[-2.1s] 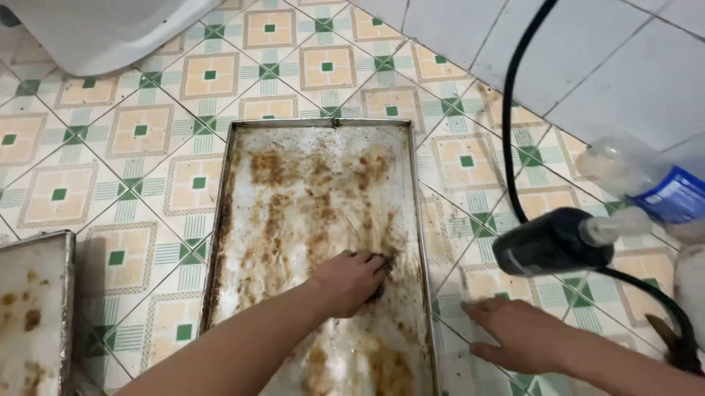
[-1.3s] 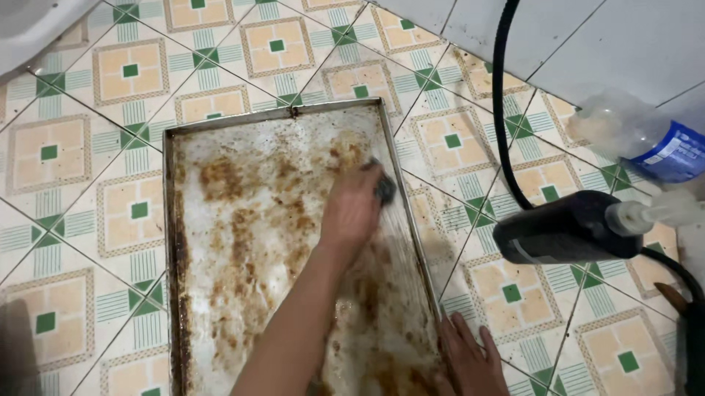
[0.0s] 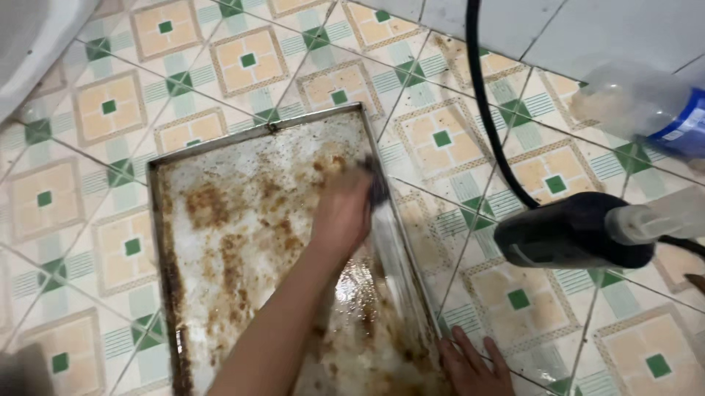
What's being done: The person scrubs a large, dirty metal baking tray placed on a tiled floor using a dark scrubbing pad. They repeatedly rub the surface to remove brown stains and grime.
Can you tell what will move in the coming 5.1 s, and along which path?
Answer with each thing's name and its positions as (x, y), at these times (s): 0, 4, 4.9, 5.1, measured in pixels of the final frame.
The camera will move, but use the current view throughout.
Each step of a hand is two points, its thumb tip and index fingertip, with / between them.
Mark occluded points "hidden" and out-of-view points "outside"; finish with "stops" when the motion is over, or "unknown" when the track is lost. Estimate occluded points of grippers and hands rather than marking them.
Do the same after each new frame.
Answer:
dark scrubbing pad: (373, 186) (253, 229) (379, 250) (397, 242)
left hand: (358, 196)/(369, 190) (265, 264)/(249, 223) (359, 268)/(372, 239) (385, 263)/(390, 240)
right hand: (432, 388)/(437, 339) (451, 367)/(442, 346) outside/(440, 339) outside/(439, 342)

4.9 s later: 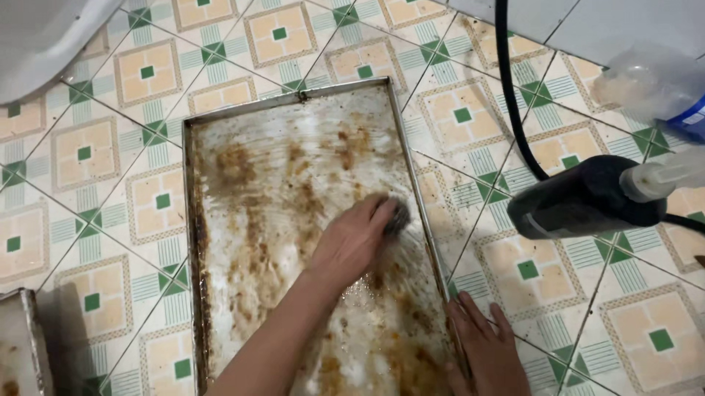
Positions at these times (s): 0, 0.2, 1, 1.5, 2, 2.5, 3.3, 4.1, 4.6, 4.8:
dark scrubbing pad: (395, 215) (412, 210) (402, 220) (409, 263) (410, 255) (414, 252) (409, 269) (401, 245) (420, 281) (424, 281)
left hand: (375, 231)/(390, 203) (400, 229)/(406, 208) (402, 278)/(419, 265) (418, 281)/(433, 279) (404, 282)/(429, 273) (414, 290)/(434, 274) (431, 306)/(438, 293) (438, 274)/(436, 272) (442, 327)/(445, 320) (438, 328)/(441, 310)
right hand: (447, 361)/(449, 304) (445, 360)/(448, 305) (447, 369)/(451, 310) (443, 364)/(449, 306) (451, 378)/(450, 310) (450, 371)/(456, 306) (476, 335)/(459, 300) (462, 316)/(450, 277) (464, 309)/(451, 277) (467, 308)/(446, 277)

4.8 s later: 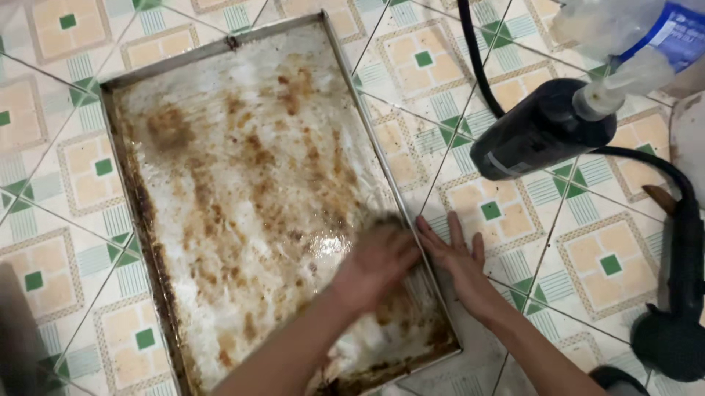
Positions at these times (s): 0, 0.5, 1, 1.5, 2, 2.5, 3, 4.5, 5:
dark scrubbing pad: (391, 228) (376, 183) (381, 198) (397, 232) (392, 225) (408, 267) (429, 295) (350, 204) (335, 199)
left hand: (406, 272)/(408, 254) (382, 216)/(394, 208) (394, 216)/(393, 217) (406, 252)/(406, 247) (403, 266)/(408, 260) (435, 311)/(434, 306) (437, 331)/(438, 335) (360, 252)/(375, 242) (353, 252)/(361, 226)
right hand: (434, 251)/(413, 224) (434, 251)/(417, 222) (438, 244)/(416, 214) (434, 236)/(421, 208) (431, 228)/(415, 205) (430, 235)/(414, 208) (433, 243)/(414, 216) (422, 246)/(411, 222) (416, 247)/(411, 222)

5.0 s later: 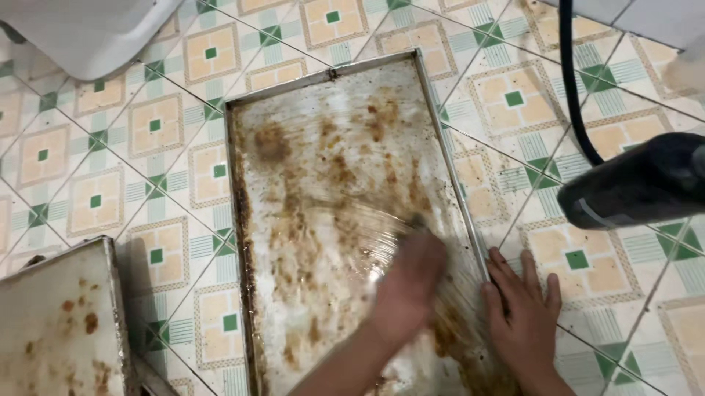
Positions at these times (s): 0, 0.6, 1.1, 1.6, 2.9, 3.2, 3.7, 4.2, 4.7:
dark scrubbing pad: (415, 228) (354, 247) (270, 237) (289, 201) (405, 208) (446, 214) (392, 242) (454, 224) (453, 235)
large stained metal baking tray: (355, 225) (355, 225) (355, 225) (355, 225) (339, 204) (343, 195) (342, 203) (338, 223) (326, 213)
left hand: (427, 281)/(438, 258) (345, 288)/(363, 270) (292, 269)/(284, 235) (317, 232)/(318, 195) (423, 247)/(425, 220) (442, 239)/(453, 215) (415, 254)/(419, 236) (476, 256)/(481, 239) (492, 257)/(491, 247)
right hand: (490, 288)/(486, 261) (495, 288)/(492, 264) (492, 287)/(490, 266) (491, 285)/(487, 258) (518, 282)/(507, 245) (518, 283)/(506, 247) (520, 280)/(508, 252) (535, 281)/(522, 258) (540, 280)/(524, 258)

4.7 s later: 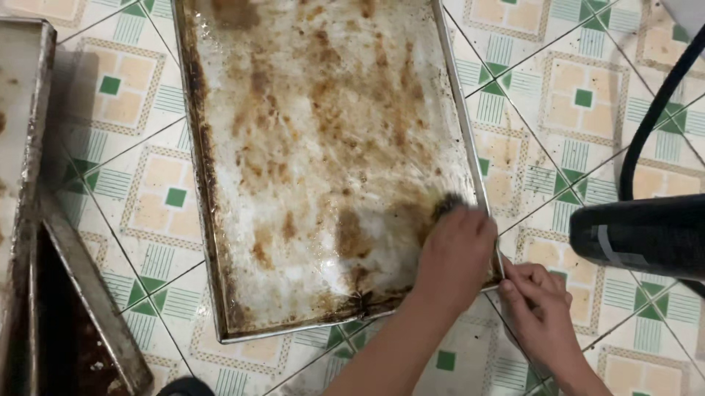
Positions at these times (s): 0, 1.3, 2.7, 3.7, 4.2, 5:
dark scrubbing pad: (451, 209) (491, 242) (425, 215) (441, 275) (480, 267) (459, 270)
large stained metal baking tray: (331, 126) (335, 129) (342, 129) (366, 111) (345, 127) (352, 126)
left hand: (478, 246)/(484, 236) (486, 273)/(490, 272) (428, 229)/(437, 199) (450, 317)/(467, 313) (491, 309)/(501, 310) (469, 312)/(484, 302)
right hand: (506, 286)/(500, 259) (475, 292)/(492, 310) (545, 277)/(518, 269) (483, 240)/(496, 261) (482, 242)/(494, 260) (481, 241)/(513, 261)

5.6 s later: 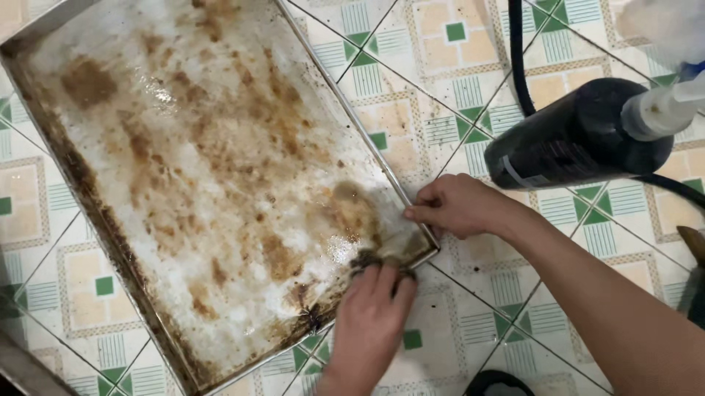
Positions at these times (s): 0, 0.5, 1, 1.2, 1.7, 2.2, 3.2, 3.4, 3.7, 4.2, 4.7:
dark scrubbing pad: (377, 265) (361, 276) (344, 289) (397, 245) (383, 210) (364, 230) (397, 212) (370, 183) (396, 243) (318, 270) (335, 255)
large stained metal baking tray: (218, 165) (226, 150) (228, 159) (227, 163) (213, 143) (220, 144) (219, 144) (220, 143) (226, 170) (220, 153) (220, 147)
left hand: (397, 297)/(405, 284) (378, 300)/(379, 294) (356, 312)/(363, 297) (405, 279)/(417, 263) (402, 258)/(408, 249) (379, 271)/(379, 270) (408, 250)/(409, 255) (393, 243)/(402, 246) (398, 259)/(404, 259) (337, 312)/(345, 305) (347, 302)/(343, 301)
right hand: (404, 211)/(438, 224) (406, 209)/(441, 218) (406, 205)/(434, 227) (406, 207)/(430, 229) (434, 243)/(423, 213) (436, 240)/(423, 214) (430, 241)/(419, 221) (432, 244)/(420, 226) (432, 248)/(419, 227) (433, 243)/(420, 224) (422, 227)/(412, 201)

